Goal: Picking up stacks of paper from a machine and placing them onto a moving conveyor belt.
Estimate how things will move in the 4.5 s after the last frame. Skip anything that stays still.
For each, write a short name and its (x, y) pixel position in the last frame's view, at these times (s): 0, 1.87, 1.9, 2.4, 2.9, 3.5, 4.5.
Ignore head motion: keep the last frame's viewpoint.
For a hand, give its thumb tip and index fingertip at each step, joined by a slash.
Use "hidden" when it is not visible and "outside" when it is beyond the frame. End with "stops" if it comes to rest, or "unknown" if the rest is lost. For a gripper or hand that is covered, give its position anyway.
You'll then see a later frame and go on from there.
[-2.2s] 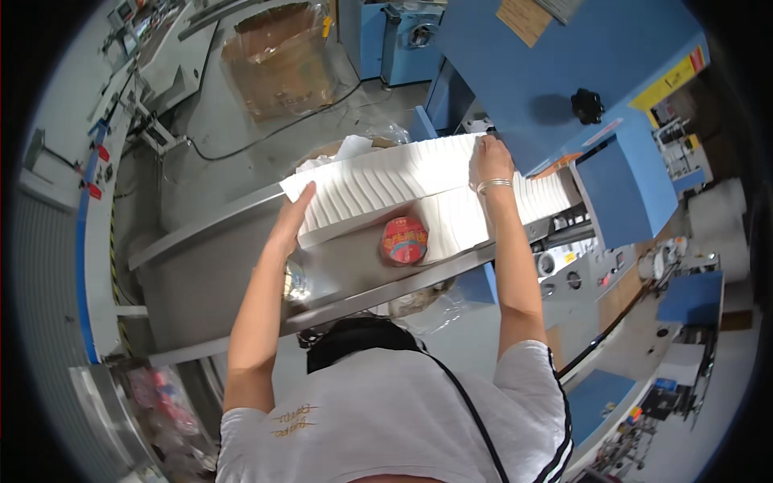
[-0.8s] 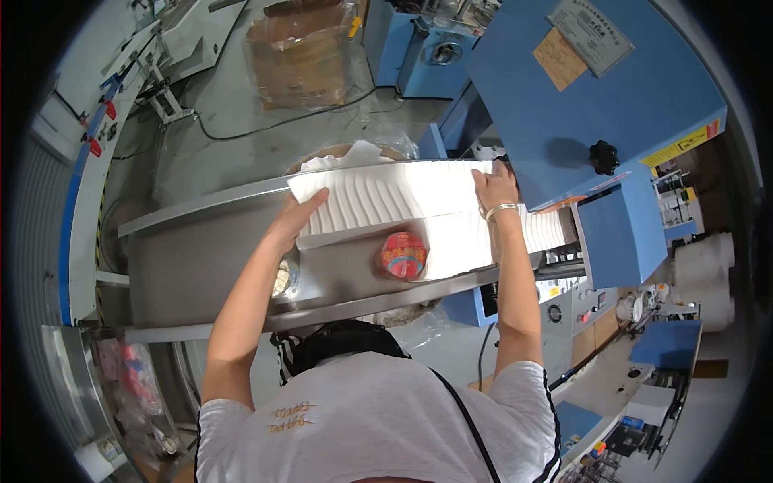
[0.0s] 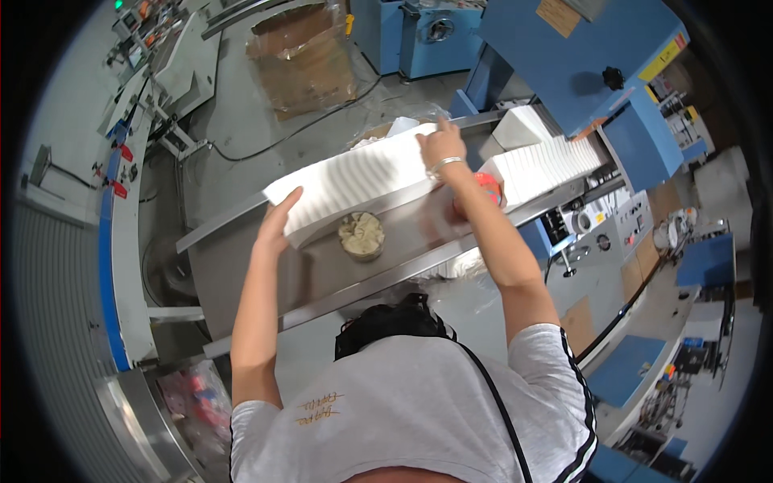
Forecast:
long stack of white paper napkins: (356, 181) (357, 191) (358, 191) (283, 249) (290, 259) (241, 274) (153, 444)
left hand: (299, 192)/(299, 187) (285, 205)/(284, 202) (286, 204)/(285, 200) (225, 267)/(228, 260) (227, 278)/(232, 276) (206, 300)/(209, 285) (169, 473)/outside
right hand: (417, 138)/(435, 142) (429, 147)/(449, 159) (424, 150)/(445, 160) (336, 212)/(365, 201) (371, 208)/(377, 209) (289, 248)/(294, 221) (135, 411)/(135, 405)

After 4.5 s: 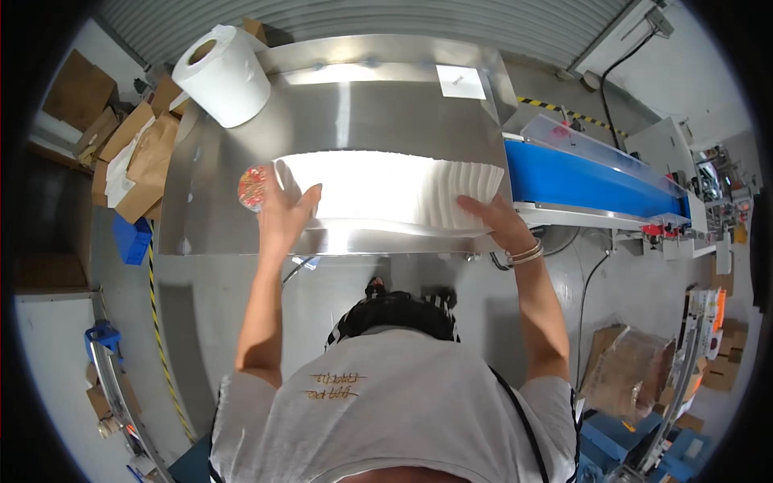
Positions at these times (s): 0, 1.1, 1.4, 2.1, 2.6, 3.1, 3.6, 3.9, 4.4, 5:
long stack of white paper napkins: (386, 190) (409, 186) (410, 185) (409, 184) (404, 185) (392, 185) (388, 185) stops
small white napkin bundle: hidden (592, 159) (608, 158) (609, 166) (680, 180) (680, 180) (680, 180) (680, 180) hidden hidden
small white napkin bundle: hidden hidden hidden (637, 155) (563, 163) (667, 167) (667, 167) (667, 167) (667, 167) hidden
small white napkin bundle: hidden hidden hidden hidden hidden (492, 179) (486, 186) (487, 183) (488, 187) (546, 176)
left hand: (317, 189)/(284, 170) (484, 209)/(484, 187) (482, 214)/(488, 196) (472, 211)/(476, 194) (461, 210)/(460, 188) (459, 214)/(467, 196) (458, 216)/(471, 199) (459, 214)/(471, 190) (464, 214)/(474, 194) (454, 210)/(458, 190)
right hand: (465, 199)/(463, 179) (493, 193)/(486, 171) (504, 196)/(497, 176) (547, 170)/(558, 150) (525, 163)/(528, 168) (482, 199)/(476, 169) (475, 199)/(469, 174) (477, 202)/(470, 174) (482, 202)/(474, 180) (552, 164)/(562, 160)

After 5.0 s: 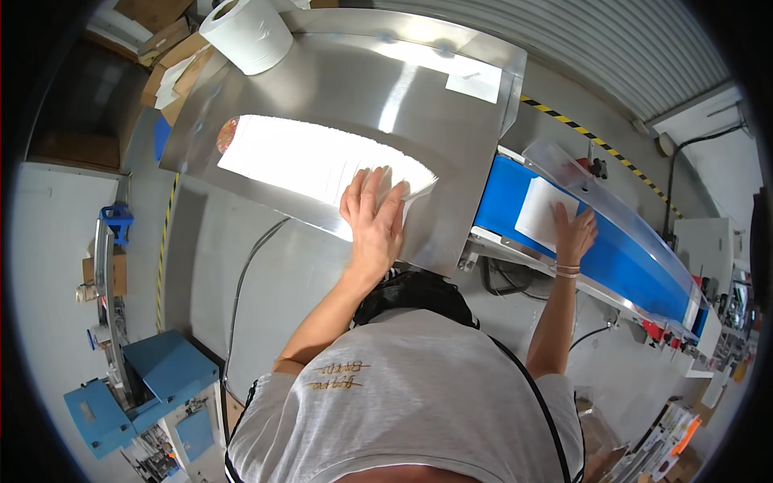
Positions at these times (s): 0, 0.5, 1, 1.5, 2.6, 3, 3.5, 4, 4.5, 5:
long stack of white paper napkins: (324, 162) (309, 159) (313, 169) (290, 178) (319, 157) (314, 156) (312, 156) (308, 152) (301, 152) (297, 152)
small white napkin bundle: hidden hidden hidden hidden (482, 186) (658, 267) stops
small white napkin bundle: hidden hidden hidden hidden hidden (428, 126) (520, 202) (646, 266) stops
small white napkin bundle: hidden hidden hidden hidden hidden hidden hidden (400, 157) (645, 277) (645, 277)
small white napkin bundle: hidden hidden hidden hidden hidden hidden hidden hidden (338, 135) (438, 184)
left hand: (394, 206)/(402, 187) (395, 204)/(400, 180) (426, 182)/(415, 176) (389, 210)/(381, 185) (388, 200)/(388, 177) (385, 201)/(395, 185) (378, 195)/(381, 174) (381, 195)/(382, 168) (365, 192)/(372, 173) (356, 186)/(352, 163)
right hand: (561, 204)/(576, 204) (435, 191)/(441, 158) (450, 170)/(456, 144) (431, 203)/(439, 167) (503, 183)/(503, 186) (467, 205)/(479, 169) (538, 201)/(547, 203) (416, 189)/(416, 159) (512, 190)/(536, 167) (480, 182)/(480, 181)

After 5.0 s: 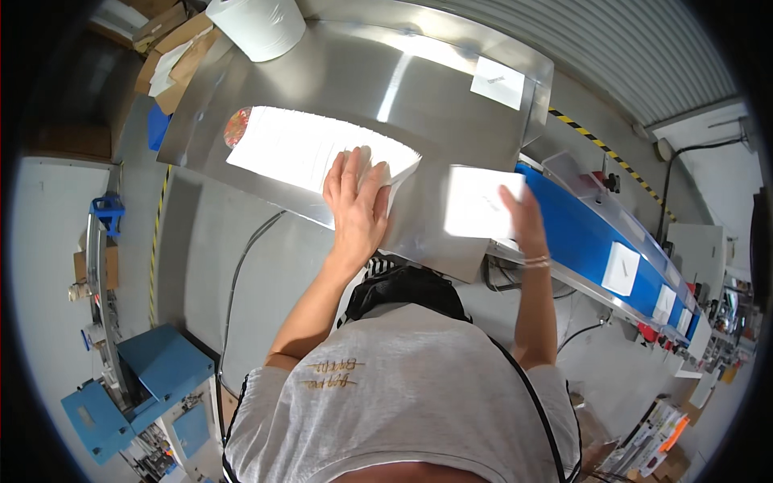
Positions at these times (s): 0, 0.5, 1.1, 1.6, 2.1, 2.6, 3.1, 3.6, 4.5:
long stack of white paper napkins: (320, 151) (315, 150) (319, 150) (315, 150) (317, 149) (308, 147) (300, 144) stops
small white napkin bundle: (483, 203) (669, 302) (669, 302) (669, 302) (669, 302) (669, 302) (669, 302) hidden hidden
small white napkin bundle: hidden (431, 184) (549, 208) (652, 275) (652, 275) (652, 275) (652, 275) (652, 275) hidden
small white napkin bundle: hidden hidden hidden (533, 217) (662, 283) stops
small white napkin bundle: hidden hidden hidden hidden hidden (462, 186) (653, 288) stops
small white napkin bundle: hidden hidden hidden hidden hidden hidden (378, 167) (532, 205) (681, 317)
left hand: (382, 191)/(380, 166) (380, 194)/(390, 182) (370, 189)/(377, 169) (359, 184)/(352, 158) (359, 186)/(367, 169) (351, 181)/(350, 157) (354, 186)/(362, 168) (334, 173)/(338, 152) (324, 170)/(328, 151)
right hand: (503, 191)/(501, 189) (432, 197)/(436, 165) (562, 206)/(592, 205) (428, 182)/(435, 174) (529, 190)/(552, 173) (483, 180)/(489, 184) (412, 186)/(415, 150) (533, 211)/(543, 198) (534, 207)/(530, 189)

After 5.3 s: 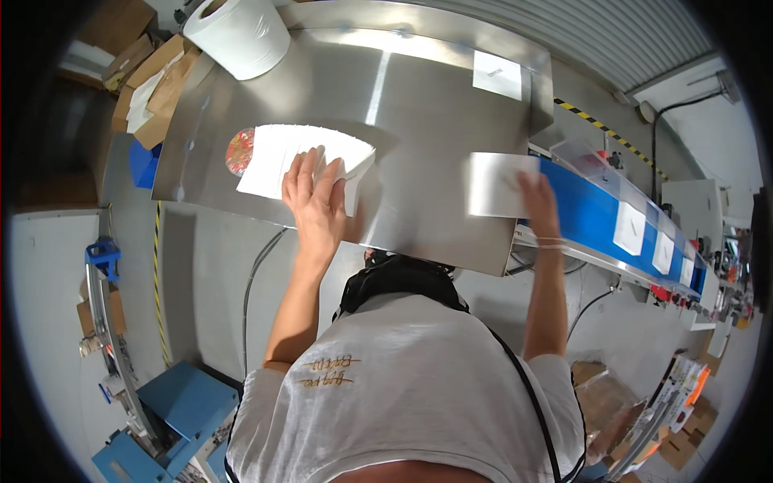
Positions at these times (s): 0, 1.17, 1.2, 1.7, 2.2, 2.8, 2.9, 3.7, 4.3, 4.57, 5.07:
long stack of white paper napkins: (304, 163) (299, 164) (301, 162) (292, 158) (293, 160) (285, 165) (288, 163) (284, 154) (282, 154) (282, 150) (312, 163)
small white napkin bundle: (501, 185) (675, 259) (675, 259) (675, 259) (675, 259) (675, 259) (675, 259) hidden hidden hidden hidden
small white napkin bundle: hidden (559, 187) (562, 188) (621, 224) (621, 224) (621, 224) (621, 224) (621, 224) hidden hidden hidden
small white napkin bundle: hidden hidden hidden (382, 169) (559, 196) (630, 226) (630, 226) (630, 226) (630, 226) hidden hidden
small white napkin bundle: hidden hidden hidden hidden hidden (425, 176) (486, 174) (628, 226) stops
small white napkin bundle: hidden hidden hidden hidden hidden hidden hidden (347, 163) (706, 282) stops
small white napkin bundle: hidden hidden hidden hidden hidden hidden hidden hidden (194, 160) (250, 152) (516, 183)
left hand: (335, 186)/(335, 164) (325, 184)/(330, 166) (326, 184)/(331, 166) (323, 176)/(311, 150) (316, 183)/(320, 164) (297, 180)/(291, 158) (295, 180)/(293, 157) (299, 178)/(284, 151) (289, 181)/(292, 164) (298, 183)/(295, 162) (301, 177)/(283, 161)
right hand: (516, 198)/(519, 179) (564, 181)/(594, 179) (552, 175)/(580, 169) (394, 152)/(395, 150) (543, 174)/(567, 163) (442, 167)/(440, 161) (513, 178)/(511, 164) (371, 160)/(373, 148) (483, 164)/(499, 137) (329, 170)/(321, 143) (488, 175)/(487, 176)

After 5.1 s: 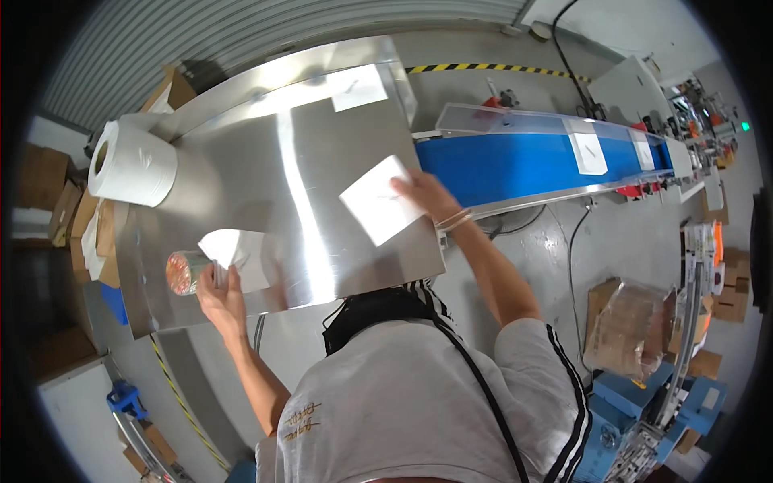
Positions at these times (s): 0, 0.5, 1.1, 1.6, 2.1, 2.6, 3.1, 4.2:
long stack of white paper napkins: (234, 255) (355, 226) (340, 219) (342, 219) (332, 217) (320, 223) (418, 199) (587, 153)
small white napkin bundle: (382, 199) (556, 157) (635, 174) (635, 174) (635, 174) (635, 174) hidden hidden
small white napkin bundle: hidden hidden (414, 228) (529, 161) (583, 161) (583, 161) (583, 161) hidden
small white napkin bundle: hidden hidden hidden hidden (381, 225) (434, 197) (580, 155) (651, 159)
left hand: (231, 271)/(211, 265) (362, 255)/(354, 229) (365, 257)/(367, 237) (347, 251)/(343, 230) (346, 254)/(350, 234) (323, 252)/(321, 239) (424, 227)/(441, 211) (419, 201)/(416, 189)
right hand: (392, 184)/(395, 183) (528, 150)/(544, 136) (392, 236)/(379, 206) (528, 157)/(533, 144) (388, 233)/(370, 199) (436, 182)/(435, 175) (550, 147)/(557, 140) (595, 179)/(595, 177)

